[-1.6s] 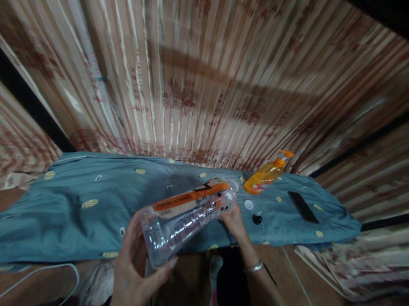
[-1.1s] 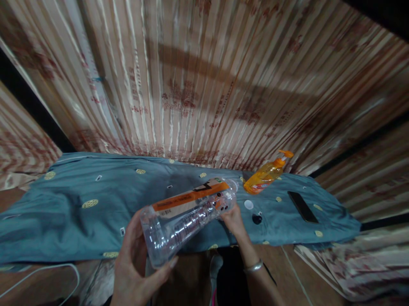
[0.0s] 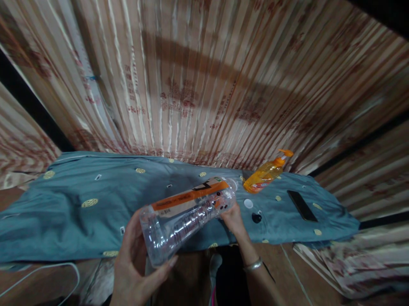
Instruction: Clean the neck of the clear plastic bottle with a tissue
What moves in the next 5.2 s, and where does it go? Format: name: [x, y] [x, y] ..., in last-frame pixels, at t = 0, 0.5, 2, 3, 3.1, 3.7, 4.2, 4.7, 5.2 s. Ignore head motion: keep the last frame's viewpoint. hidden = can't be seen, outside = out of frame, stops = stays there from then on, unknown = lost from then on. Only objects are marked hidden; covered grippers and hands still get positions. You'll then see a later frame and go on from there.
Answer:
clear plastic bottle with orange label: [187, 217] [186, 216] [189, 207] [191, 206] stops

